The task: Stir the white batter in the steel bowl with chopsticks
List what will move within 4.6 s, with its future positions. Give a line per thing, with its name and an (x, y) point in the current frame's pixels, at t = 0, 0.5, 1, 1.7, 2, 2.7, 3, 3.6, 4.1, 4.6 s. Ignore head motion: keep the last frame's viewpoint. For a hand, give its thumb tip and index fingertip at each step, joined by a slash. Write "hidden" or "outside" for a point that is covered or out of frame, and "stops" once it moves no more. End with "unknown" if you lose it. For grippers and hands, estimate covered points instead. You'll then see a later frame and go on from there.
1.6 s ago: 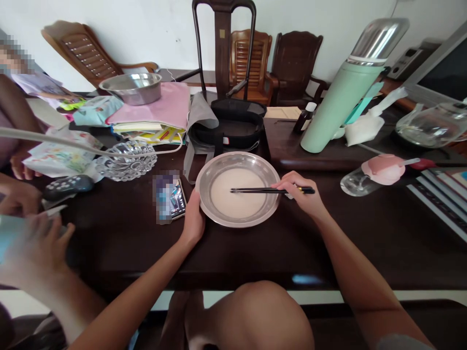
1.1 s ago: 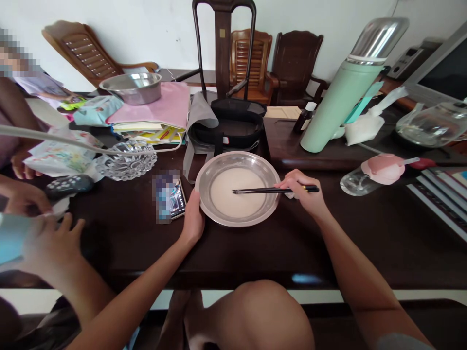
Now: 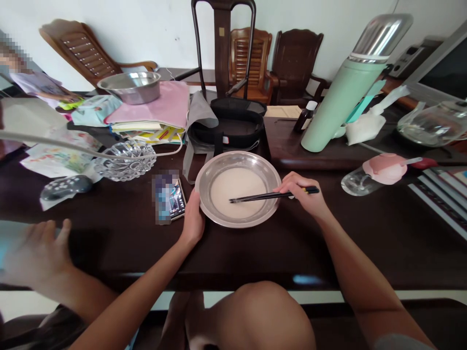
pair of black chopsticks: (274, 195) (272, 194) (274, 190) (279, 194) (282, 190) (272, 192) (282, 194) (273, 192) (273, 191) (277, 189)

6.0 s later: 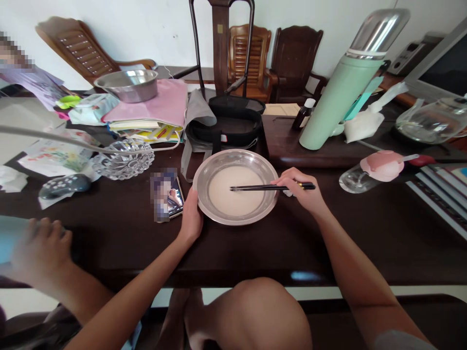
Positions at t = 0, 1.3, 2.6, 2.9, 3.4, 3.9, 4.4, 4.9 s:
pair of black chopsticks: (273, 188) (272, 193) (273, 193) (285, 189) (287, 188) (285, 191) stops
right hand: (282, 178)/(279, 189) (285, 178)/(280, 191) (284, 177)/(280, 191) (295, 172)/(289, 188) (296, 172)/(289, 187) (294, 173)/(287, 188) stops

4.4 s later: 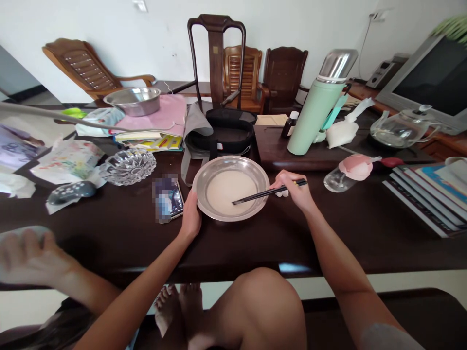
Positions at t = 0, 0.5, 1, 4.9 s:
pair of black chopsticks: (270, 193) (271, 192) (280, 188) (269, 185)
right hand: (276, 176)/(273, 190) (278, 175)/(274, 189) (285, 170)/(279, 188) (280, 169)/(281, 176)

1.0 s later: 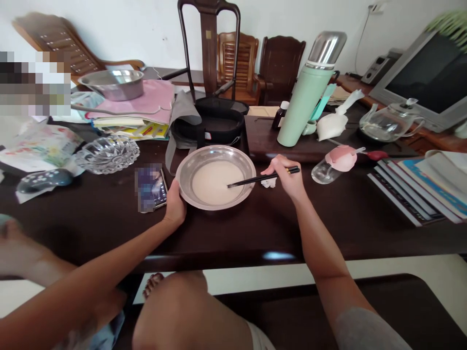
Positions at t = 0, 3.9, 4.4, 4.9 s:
pair of black chopsticks: (263, 178) (252, 174) stops
right hand: (268, 159)/(264, 178) (263, 157)/(265, 166) (266, 149)/(267, 159) (260, 152)/(261, 168)

